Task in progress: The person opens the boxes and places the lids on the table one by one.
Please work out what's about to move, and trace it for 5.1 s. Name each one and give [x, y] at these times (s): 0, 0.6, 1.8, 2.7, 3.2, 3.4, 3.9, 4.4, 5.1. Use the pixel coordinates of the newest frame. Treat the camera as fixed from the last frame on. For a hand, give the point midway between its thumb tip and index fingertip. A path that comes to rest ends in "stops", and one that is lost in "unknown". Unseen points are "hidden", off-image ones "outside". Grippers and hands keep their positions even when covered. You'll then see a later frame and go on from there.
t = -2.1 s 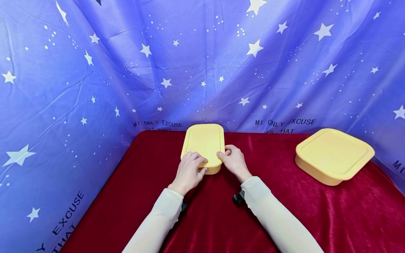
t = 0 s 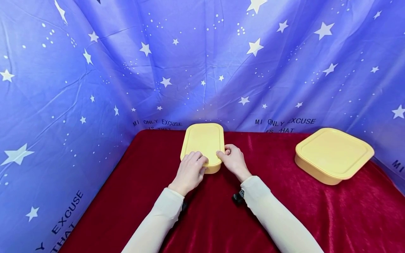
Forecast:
left hand: [210, 165] [211, 165] [209, 163] [208, 162] [208, 161] [208, 161] [208, 160] [207, 158] [205, 156]

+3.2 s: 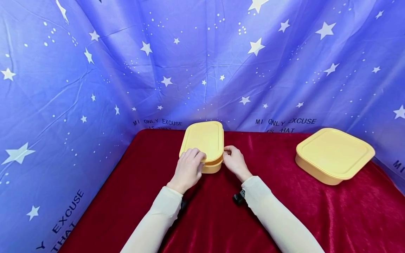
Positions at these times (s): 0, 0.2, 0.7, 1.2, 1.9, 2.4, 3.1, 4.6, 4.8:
yellow rectangular plastic lid: [202, 141] [202, 141] [202, 140] [202, 140] [201, 138] [201, 137] [200, 136] [198, 133] [198, 133]
left hand: [208, 161] [208, 160] [208, 160] [208, 158] [205, 156] [204, 155] [202, 153] [198, 149] [198, 148]

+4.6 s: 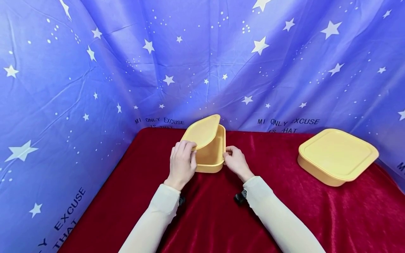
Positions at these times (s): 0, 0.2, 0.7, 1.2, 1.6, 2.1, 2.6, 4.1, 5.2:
yellow rectangular plastic lid: [201, 133] [200, 132] [199, 131] [199, 129] [197, 127] [194, 126] [191, 125] [177, 127] [169, 130]
left hand: [200, 148] [200, 148] [197, 146] [195, 144] [193, 143] [188, 142] [186, 141] [170, 139] [159, 141]

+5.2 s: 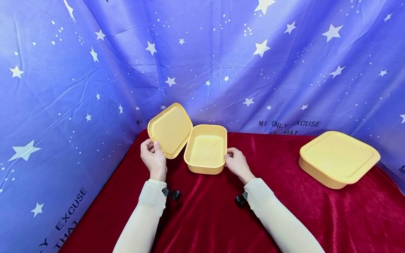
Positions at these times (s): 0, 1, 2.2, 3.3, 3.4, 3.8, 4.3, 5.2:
yellow rectangular plastic lid: [170, 131] [166, 133] [163, 138] [163, 142] [163, 143] [163, 144] stops
left hand: [160, 142] [155, 145] [152, 151] [155, 156] [154, 157] [155, 158] [156, 158] [152, 161]

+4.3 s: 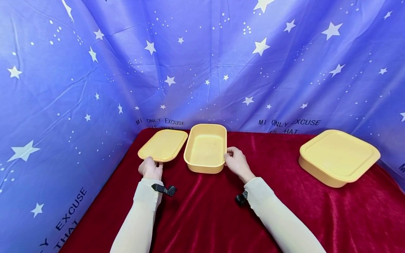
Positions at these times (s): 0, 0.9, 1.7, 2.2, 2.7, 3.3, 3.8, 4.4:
left hand: [156, 158] [152, 161] [149, 163] [148, 163] [147, 165] [152, 159] [159, 156] [166, 150]

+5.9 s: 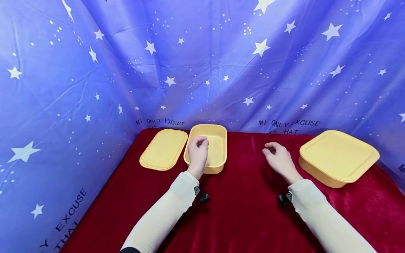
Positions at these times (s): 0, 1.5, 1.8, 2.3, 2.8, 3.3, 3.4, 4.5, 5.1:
left hand: [212, 140] [264, 150] [271, 151] [278, 152] [282, 151] [287, 150] [288, 150] [302, 151] [308, 154]
right hand: [270, 147] [316, 153] [326, 155] [340, 157] [351, 161] [359, 165] [360, 165] [368, 171] [365, 173]

